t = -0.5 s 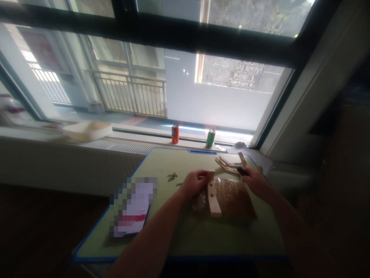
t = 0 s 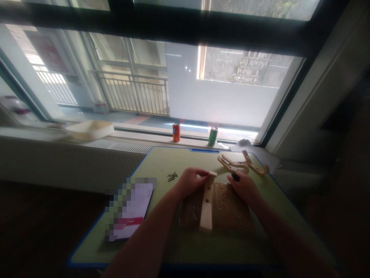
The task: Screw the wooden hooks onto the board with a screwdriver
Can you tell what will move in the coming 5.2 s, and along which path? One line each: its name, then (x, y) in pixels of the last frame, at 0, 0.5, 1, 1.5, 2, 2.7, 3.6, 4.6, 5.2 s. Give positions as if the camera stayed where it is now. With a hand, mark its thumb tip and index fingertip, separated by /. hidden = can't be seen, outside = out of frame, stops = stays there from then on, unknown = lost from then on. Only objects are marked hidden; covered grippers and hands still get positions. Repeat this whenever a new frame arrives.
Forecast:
plastic-wrapped brown wooden board: (216, 207) (212, 208) (213, 205) (209, 204) (210, 207) (212, 206) (212, 206) (212, 206) (217, 211)
curved light wooden hook: (207, 203) (236, 210) (243, 204) (242, 211) (241, 210) (243, 211) (243, 211) (239, 213) (235, 209)
black-handled screwdriver: (236, 178) (239, 186) (250, 179) (251, 183) (248, 185) (256, 176) (257, 176) (252, 184) (251, 181)
left hand: (213, 176)/(213, 174) (222, 181)/(222, 180) (212, 186)/(212, 180) (210, 187)/(210, 181) (208, 176)/(206, 178) (182, 184)/(187, 181) (236, 178)/(237, 177) (239, 187)/(237, 185) (236, 190)/(237, 178)
right hand: (230, 174)/(233, 183) (226, 187)/(226, 167) (240, 178)/(237, 172) (238, 184)/(236, 176) (237, 183)/(234, 177) (246, 172)/(244, 170) (244, 174)/(244, 173) (239, 183)/(233, 180) (239, 182)/(234, 177)

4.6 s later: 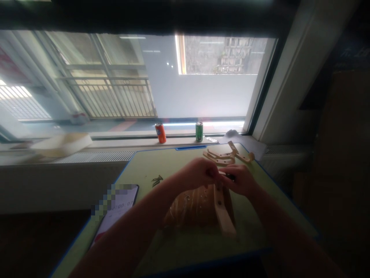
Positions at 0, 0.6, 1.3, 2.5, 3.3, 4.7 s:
black-handled screwdriver: (231, 177) (231, 174) (230, 171) (240, 160) (233, 169) (231, 169)
left hand: (220, 182)/(219, 180) (219, 185)/(220, 172) (221, 184)/(223, 173) (223, 187)/(225, 171) stops
right hand: (220, 178)/(216, 176) (222, 176)/(217, 172) (219, 173)/(218, 170) (238, 162)/(236, 154) (238, 161)/(240, 149) (238, 162)/(236, 154)

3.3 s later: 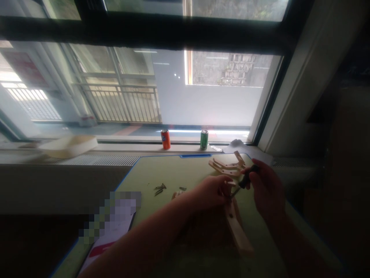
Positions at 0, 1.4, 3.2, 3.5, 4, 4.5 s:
black-handled screwdriver: (244, 182) (242, 182) hidden (238, 177) stops

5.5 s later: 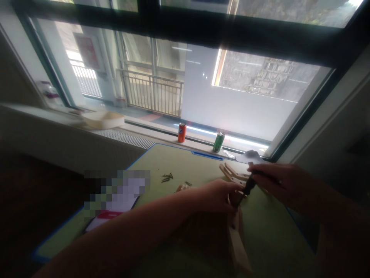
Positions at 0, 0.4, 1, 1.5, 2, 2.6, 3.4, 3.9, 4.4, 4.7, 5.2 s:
right hand: (256, 178)/(250, 176) (254, 177)/(245, 169) (252, 176)/(259, 182) (255, 177)/(250, 177) (257, 181)/(241, 168) (259, 180)/(246, 170) (261, 185)/(250, 177) (255, 182)/(244, 173) unknown

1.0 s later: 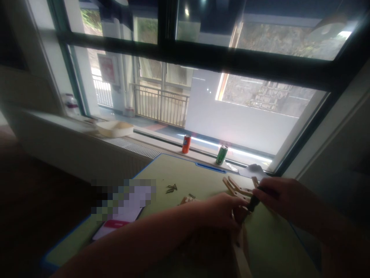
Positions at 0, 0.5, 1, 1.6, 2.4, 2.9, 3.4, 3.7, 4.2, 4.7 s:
curved light wooden hook: (239, 249) (239, 248) (238, 251) (238, 250) (241, 257) stops
right hand: (255, 192)/(263, 198) (258, 193)/(253, 193) (260, 197)/(245, 184) (262, 196)/(249, 185) (264, 201)/(253, 193) (258, 198)/(247, 188) unknown

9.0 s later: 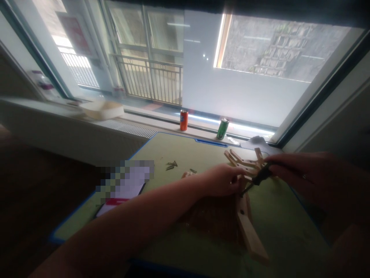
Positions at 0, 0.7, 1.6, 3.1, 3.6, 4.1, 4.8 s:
left hand: (244, 185)/(250, 178) (242, 185)/(251, 176) (241, 185)/(250, 176) (244, 186)/(248, 179) (240, 171)/(246, 160) (270, 178)/(262, 170) (281, 168)/(260, 162)
right hand: (273, 170)/(267, 169) (269, 172)/(268, 168) (266, 168)/(254, 157) (263, 175)/(262, 155) (252, 176)/(255, 163) (255, 178)/(257, 174) (251, 179)/(252, 172)

